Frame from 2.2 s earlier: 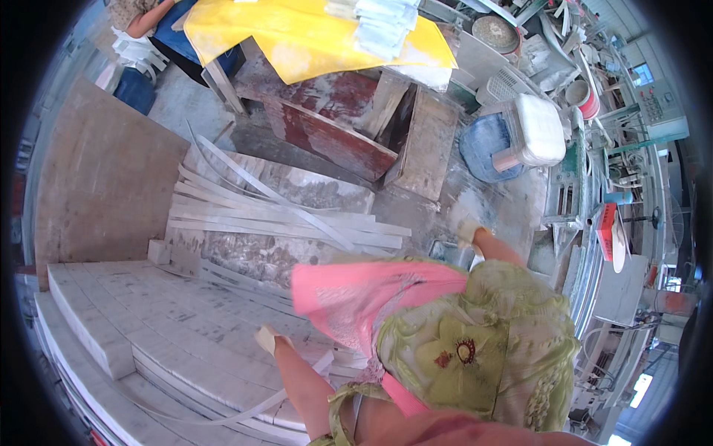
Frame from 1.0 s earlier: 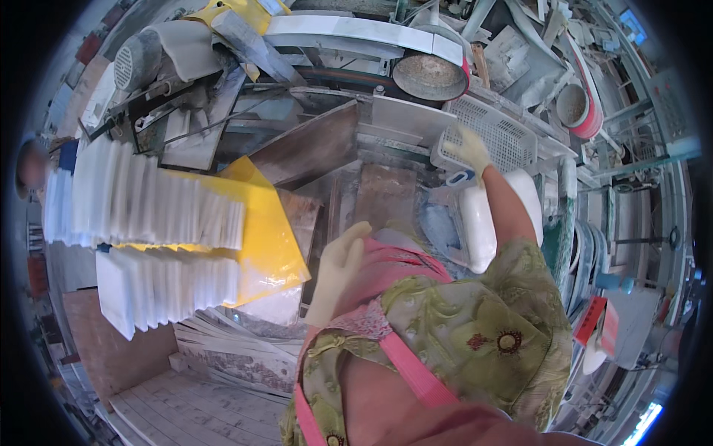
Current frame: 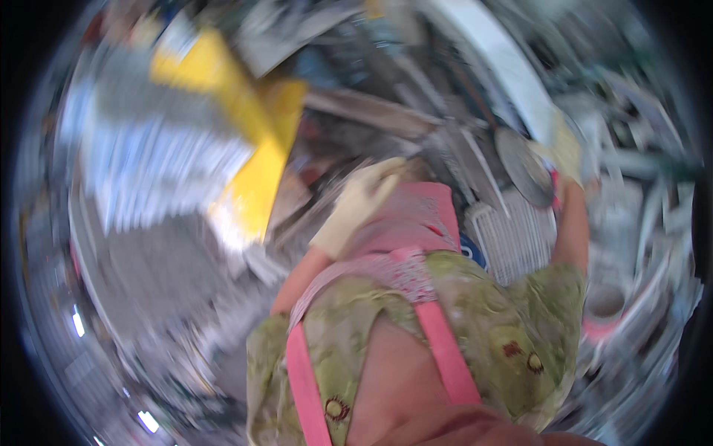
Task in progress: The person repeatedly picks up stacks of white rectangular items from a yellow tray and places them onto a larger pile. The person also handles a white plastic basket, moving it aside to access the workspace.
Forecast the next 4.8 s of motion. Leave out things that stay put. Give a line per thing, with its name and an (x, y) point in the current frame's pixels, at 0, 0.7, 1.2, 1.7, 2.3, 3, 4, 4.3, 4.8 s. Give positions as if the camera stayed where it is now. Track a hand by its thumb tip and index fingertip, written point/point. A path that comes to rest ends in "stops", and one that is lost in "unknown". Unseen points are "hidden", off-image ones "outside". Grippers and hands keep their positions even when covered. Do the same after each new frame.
small stack of white square tiles: (548, 139) (229, 214) (224, 209) (221, 212) (225, 212) (237, 226) (247, 213) stops
white square tile: hidden (531, 128) (541, 122) (529, 89) (517, 71) (235, 203) hidden hidden hidden
left hand: (397, 179)/(399, 163) (238, 199)/(238, 186) (222, 204)/(219, 203) (216, 198)/(215, 198) (228, 202)/(229, 199) (233, 202)/(243, 203) (228, 184)/(230, 194) stops
right hand: (532, 142)/(551, 104) (253, 232)/(213, 191) (535, 137)/(554, 107) (532, 112)/(532, 86) (513, 74)/(520, 58) (232, 197)/(240, 193) (262, 251)/(272, 209) (249, 251)/(267, 209) (263, 237)/(276, 202)

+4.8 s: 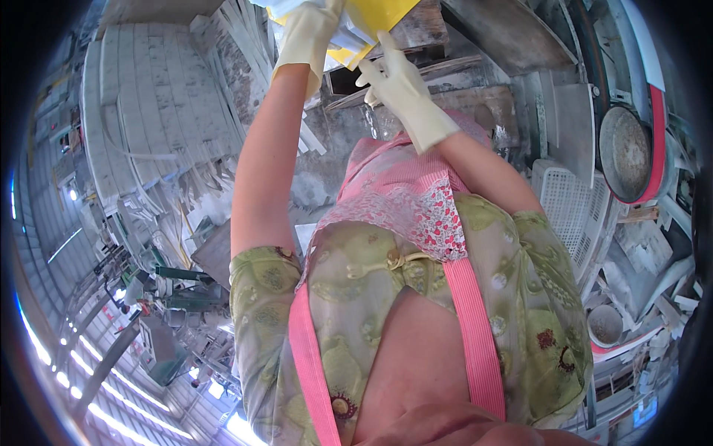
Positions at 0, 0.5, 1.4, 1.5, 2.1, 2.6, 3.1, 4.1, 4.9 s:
small stack of white square tiles: (350, 30) (341, 32) (346, 34) (347, 35) (344, 37) (353, 38) (325, 26) (313, 31) (324, 29)
white square tile: hidden hidden hidden hidden hidden hidden (657, 107) (657, 107) (648, 69)
left hand: outside/(322, 11) outside/(321, 15) outside/(311, 17) outside/(311, 18) (365, 6)/(318, 17) (351, 14)/(311, 23) (333, 21)/(315, 24) (311, 15)/(294, 28) (323, 11)/(304, 28)
right hand: (351, 68)/(378, 39) (345, 55)/(358, 24) (351, 14)/(324, 3) (351, 9)/outside (316, 4)/outside (298, 11)/(299, 6) outside (664, 125)/(670, 104) (638, 85)/(644, 59)

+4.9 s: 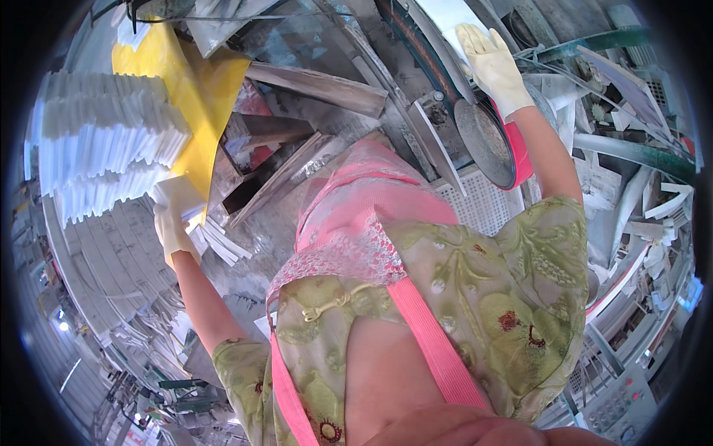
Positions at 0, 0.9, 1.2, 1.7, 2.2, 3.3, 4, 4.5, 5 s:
small stack of white square tiles: (180, 197) (188, 192) (181, 195) (183, 191) (188, 194) (182, 173) (192, 140) (188, 149) (187, 157)
white square tile: (466, 36) (201, 167) (185, 194) hidden hidden hidden hidden hidden hidden
white square tile: hidden hidden hidden (446, 11) (447, 2) outside (186, 128) hidden hidden
left hand: (172, 190)/(172, 199) (177, 178)/(182, 191) (174, 176)/(173, 169) (176, 183)/(164, 187) (192, 190)/(172, 200) (194, 163)/(180, 178) (201, 145)/(185, 157) (193, 154)/(181, 172) (190, 162)/(182, 174)
right hand: (468, 61)/(461, 27) (214, 157)/(202, 141) (170, 202)/(173, 179) (447, 23)/outside (449, 15)/outside outside (197, 143)/(193, 126) (202, 157)/(199, 134) (204, 171)/(200, 142)

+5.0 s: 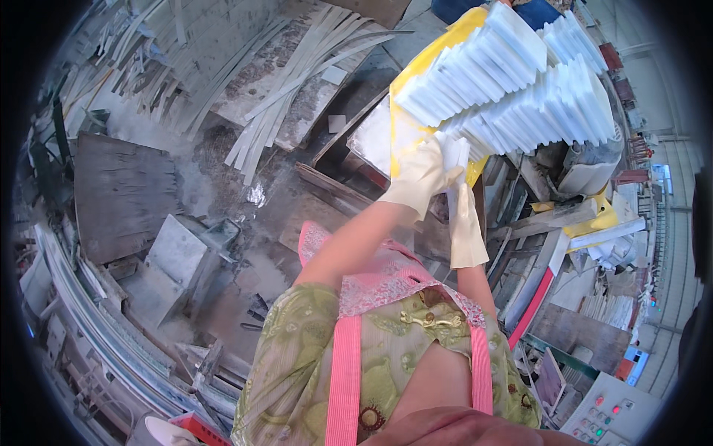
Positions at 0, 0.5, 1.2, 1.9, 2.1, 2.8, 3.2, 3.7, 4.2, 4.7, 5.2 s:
small stack of white square tiles: (451, 156) (438, 150) (407, 139) (398, 136) (404, 138) (410, 139) (430, 149) (431, 147) (427, 149) (428, 146) (417, 141)
white square tile: hidden hidden (547, 262) (540, 265) (537, 268) (546, 267) (511, 218) (425, 178) hidden hidden hidden
left hand: (458, 170)/(426, 143) (448, 168)/(424, 136) (421, 147)/(392, 118) (407, 146)/(382, 110) (413, 148)/(390, 115) (418, 152)/(402, 113) (447, 166)/(411, 122) (445, 157)/(422, 111) (437, 158)/(411, 118) (439, 163)/(413, 122) (428, 152)/(408, 117)
right hand: (443, 179)/(455, 162) (429, 191)/(441, 169) (548, 260)/(553, 260) (544, 241)/(555, 238) (540, 251)/(550, 245) (539, 270)/(546, 264) (524, 228)/(514, 217) (424, 175)/(432, 155) (399, 181)/(426, 175) (442, 160)/(443, 155) (445, 158)/(443, 141)

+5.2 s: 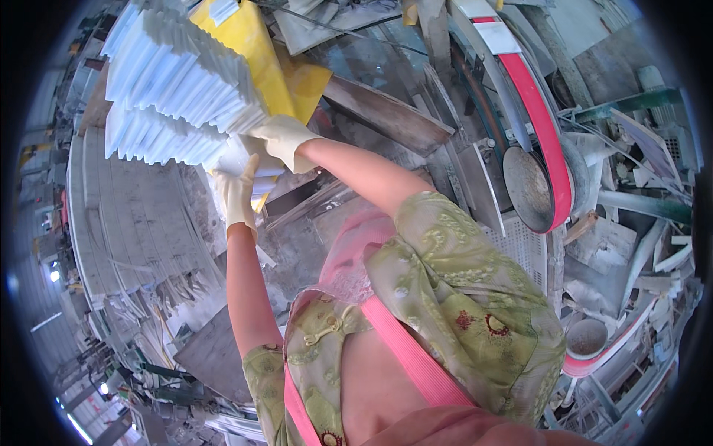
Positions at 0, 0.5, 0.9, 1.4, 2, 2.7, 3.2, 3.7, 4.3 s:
small stack of white square tiles: (245, 162) (245, 166) (245, 169) (244, 164) (250, 157) (252, 146) (251, 163) (252, 163) (244, 168)
white square tile: (497, 38) (497, 38) (493, 45) (496, 47) (335, 92) (275, 155) hidden hidden hidden
left hand: (254, 158)/(225, 162) (247, 164)/(226, 163) (244, 165)/(222, 169) (248, 164)/(226, 161) (263, 154)/(226, 161) (271, 151)/(228, 167) (262, 180)/(227, 158) (224, 192)/(231, 181) (228, 183)/(226, 185)
right hand: (266, 141)/(252, 137) (397, 44)/(390, 42) (496, 62)/(499, 39) (500, 63)/(494, 41) (351, 82)/(343, 90) (274, 184)/(274, 150) (273, 129)/(269, 125) (243, 125)/(243, 133) (254, 177)/(217, 146)

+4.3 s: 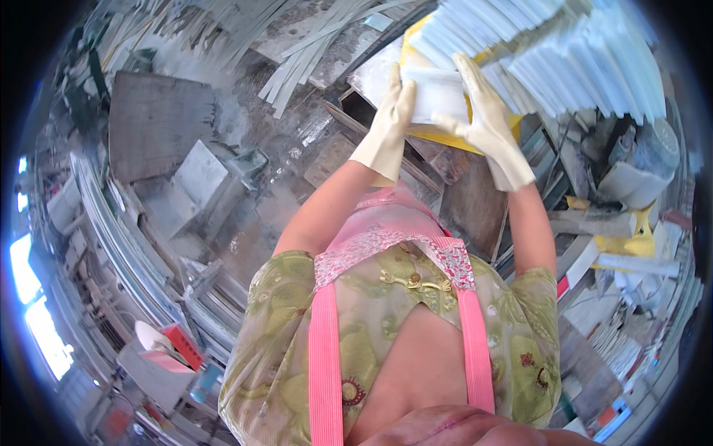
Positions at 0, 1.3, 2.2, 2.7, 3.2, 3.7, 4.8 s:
small stack of white square tiles: (435, 97) (432, 111) (420, 129) outside outside outside outside
left hand: (413, 81)/(394, 65) (237, 128)/(248, 125) (266, 20)/(275, 29) outside (246, 20)/(247, 21) outside outside
right hand: (435, 119)/(455, 61) (444, 141)/(453, 69) (406, 142)/(470, 95) outside outside outside outside

